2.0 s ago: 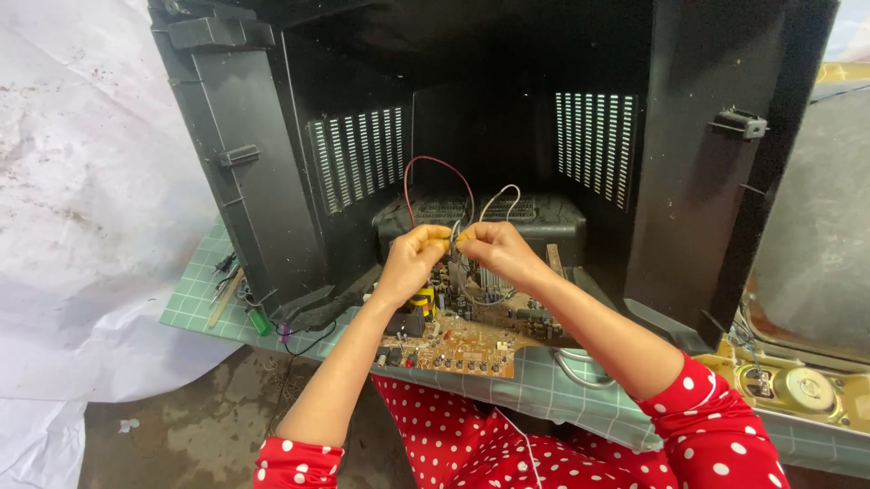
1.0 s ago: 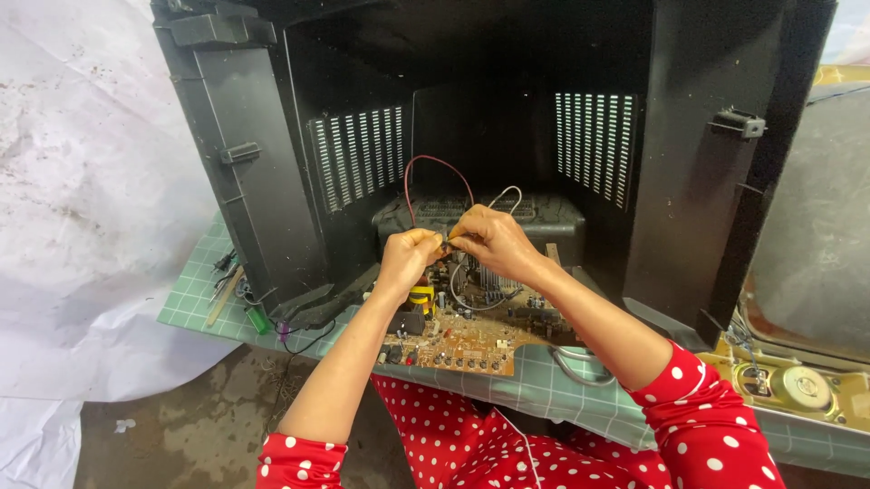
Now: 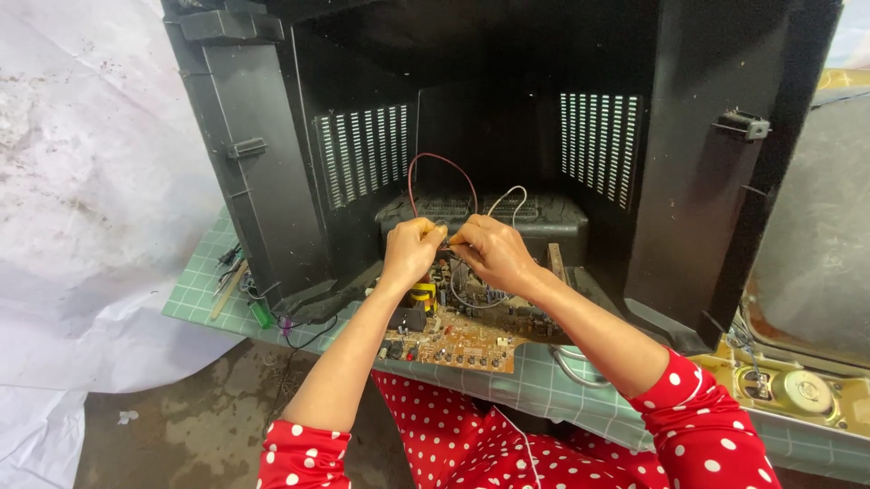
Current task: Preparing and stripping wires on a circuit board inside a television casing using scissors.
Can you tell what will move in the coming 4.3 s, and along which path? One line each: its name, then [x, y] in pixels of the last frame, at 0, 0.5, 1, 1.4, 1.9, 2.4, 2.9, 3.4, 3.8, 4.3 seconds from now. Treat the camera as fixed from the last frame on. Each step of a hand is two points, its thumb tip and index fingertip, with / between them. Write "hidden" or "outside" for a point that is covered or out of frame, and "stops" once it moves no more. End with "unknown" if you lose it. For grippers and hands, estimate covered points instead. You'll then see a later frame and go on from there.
large metal scissors: [574, 361] [574, 361] [574, 361] [574, 361] [574, 361] [574, 361] [574, 361] [569, 364] [587, 405] [595, 321]
bundle of grey and white wires: [465, 266] [461, 259] [451, 257] [456, 266] [462, 258] [474, 265] [479, 259] [465, 251] stops
left hand: [441, 233]/[442, 237] [409, 214]/[410, 214] [423, 227]/[426, 223] [427, 232]/[427, 234] [430, 260]/[430, 232] [462, 261]/[467, 248] [472, 256]/[456, 259] [453, 242]/[450, 241] [448, 241]/[448, 235] [442, 232]/[446, 242]
right hand: [456, 248]/[459, 246] [459, 262]/[464, 263] [452, 246]/[450, 224] [433, 248]/[440, 246] [468, 255]/[469, 255] [487, 251]/[484, 262] [559, 404]/[563, 397] [580, 366]/[582, 352] [597, 420]/[596, 380] [598, 363]/[555, 313]

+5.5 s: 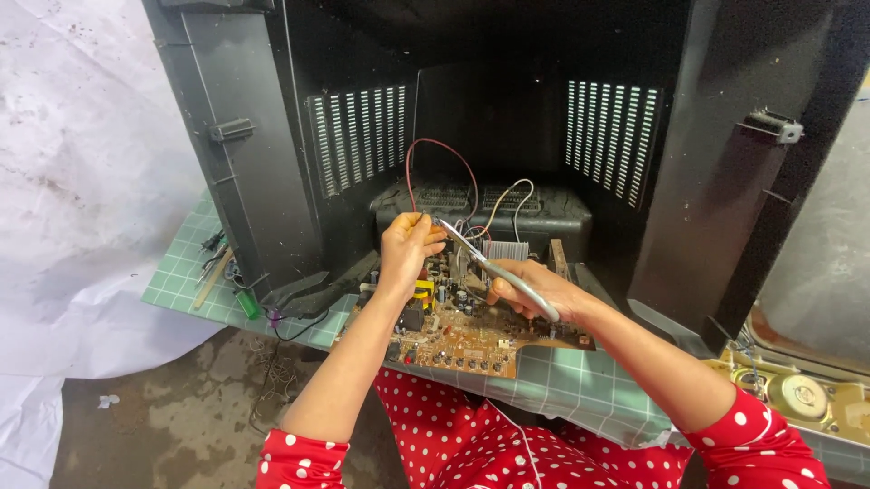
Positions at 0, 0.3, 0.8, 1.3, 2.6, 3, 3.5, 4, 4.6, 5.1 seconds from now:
large metal scissors: [496, 270] [496, 271] [499, 268] [501, 268] [517, 279] [517, 273] [509, 270] [491, 265] [479, 256] [480, 256]
small black wire connector: [435, 221] [435, 222] [434, 219] [434, 217] [458, 227] [446, 224] [439, 220] [421, 206] stops
left hand: [425, 216]/[430, 218] [426, 216]/[430, 217] [433, 222]/[438, 220] [447, 233]/[434, 213] [450, 241]/[423, 188] [454, 236]/[454, 221] [436, 225]/[442, 220] [421, 207]/[423, 206] stops
right hand: [492, 280]/[486, 288] [489, 277]/[491, 292] [496, 270]/[493, 292] [501, 265]/[487, 287] [508, 267]/[527, 324] [504, 263]/[517, 313] [517, 275]/[493, 288] [490, 262]/[475, 274] [470, 257]/[465, 262] [467, 259]/[466, 267]

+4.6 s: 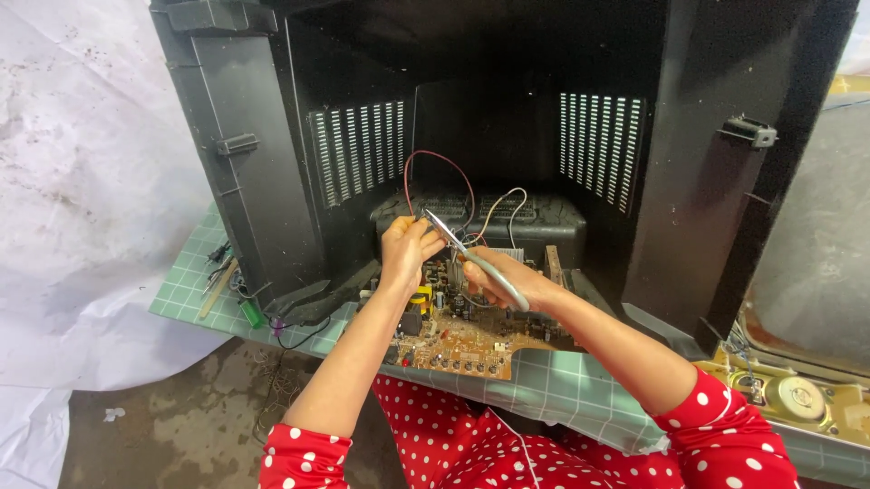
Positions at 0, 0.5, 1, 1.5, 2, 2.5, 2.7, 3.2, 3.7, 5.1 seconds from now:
large metal scissors: [476, 261] [476, 261] [521, 274] [603, 431] [574, 381] [587, 375] [590, 370] [601, 367] [577, 372] [576, 369]
small black wire connector: [421, 217] [423, 218] [392, 233] [237, 369] hidden hidden hidden hidden hidden hidden
left hand: [424, 216]/[425, 216] [424, 218]/[426, 219] [387, 238]/[385, 225] [235, 375]/[224, 371] [348, 401]/[348, 392] [312, 441]/[311, 438] [294, 429]/[297, 427] [255, 407]/[254, 398] [198, 372]/[191, 365] [460, 229]/[462, 220]
right hand: [467, 261]/[463, 268] [464, 264]/[463, 272] [518, 298]/[503, 279] [619, 447]/[598, 422] [578, 393]/[584, 356] [584, 368]/[598, 349] [585, 364]/[600, 350] [592, 364]/[607, 360] [573, 367]/[583, 358] [480, 242]/[478, 227]

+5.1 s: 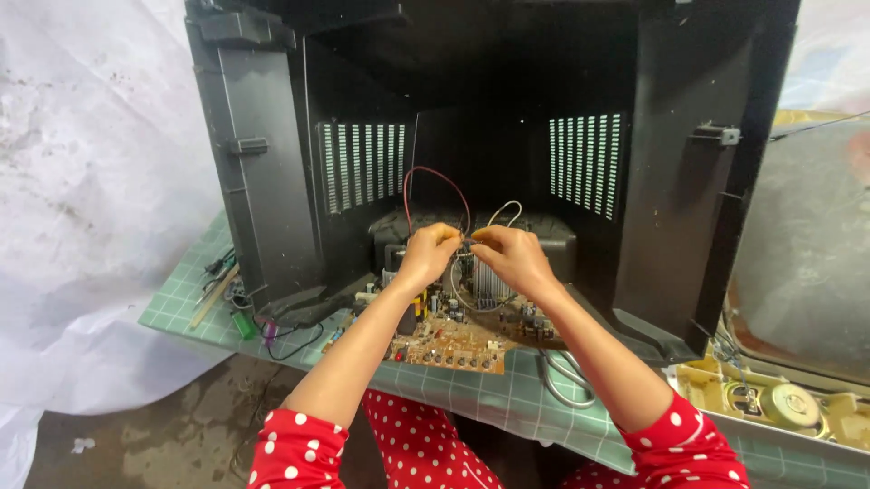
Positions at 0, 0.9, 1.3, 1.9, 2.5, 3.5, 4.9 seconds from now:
bundle of grey and white wires: [462, 258] [461, 263] [468, 262] [463, 263] [479, 268] stops
left hand: [458, 243]/[460, 236] [456, 251]/[457, 238] [460, 258]/[459, 244] [455, 253]/[456, 235] [413, 264]/[418, 262] [199, 448]/[202, 436] [338, 418]/[336, 410]
right hand: [476, 252]/[475, 240] [467, 248]/[467, 252] [499, 226]/[499, 226] [476, 249]/[475, 251] [455, 256]/[450, 260] [304, 390]/[303, 389] [380, 463]/[374, 465]

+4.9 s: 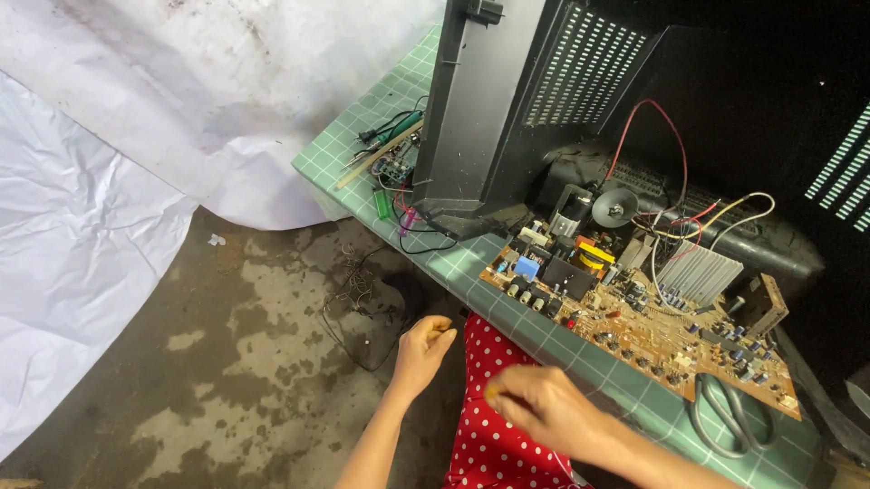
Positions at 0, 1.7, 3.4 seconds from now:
small green tool: hidden [563, 382] outside
left hand: [448, 334]/[446, 325] [593, 411]/[598, 389] [549, 316]/[552, 308]
right hand: [501, 406]/[495, 406] outside/[813, 478] outside

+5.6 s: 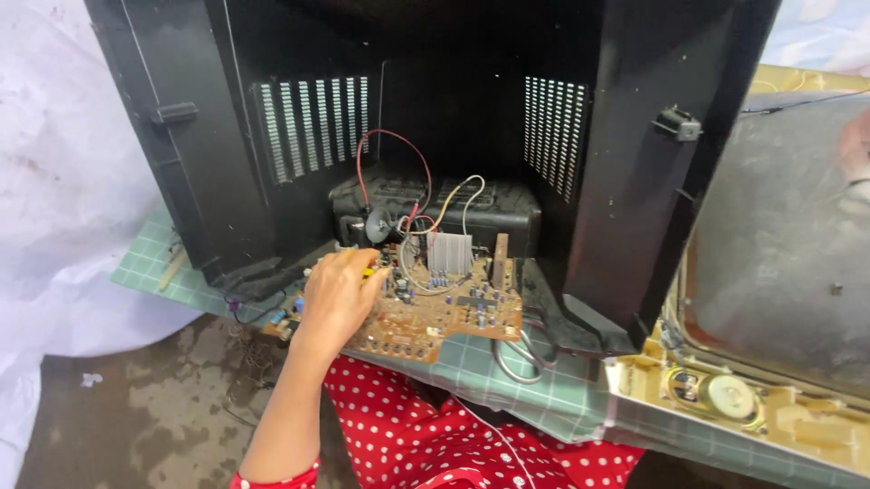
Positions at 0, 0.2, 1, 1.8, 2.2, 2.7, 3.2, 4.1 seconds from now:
bundle of grey and white wires: [413, 242] [413, 242] [413, 242] [414, 232] [414, 234] [412, 247] [438, 284] [429, 310]
left hand: [386, 274]/[376, 257] [382, 258]/[377, 244] [449, 174]/[442, 165] [406, 213]/[422, 195] [405, 222]/[413, 189] [407, 243]/[416, 215] [430, 275]/[427, 272] [409, 315]/[418, 302]

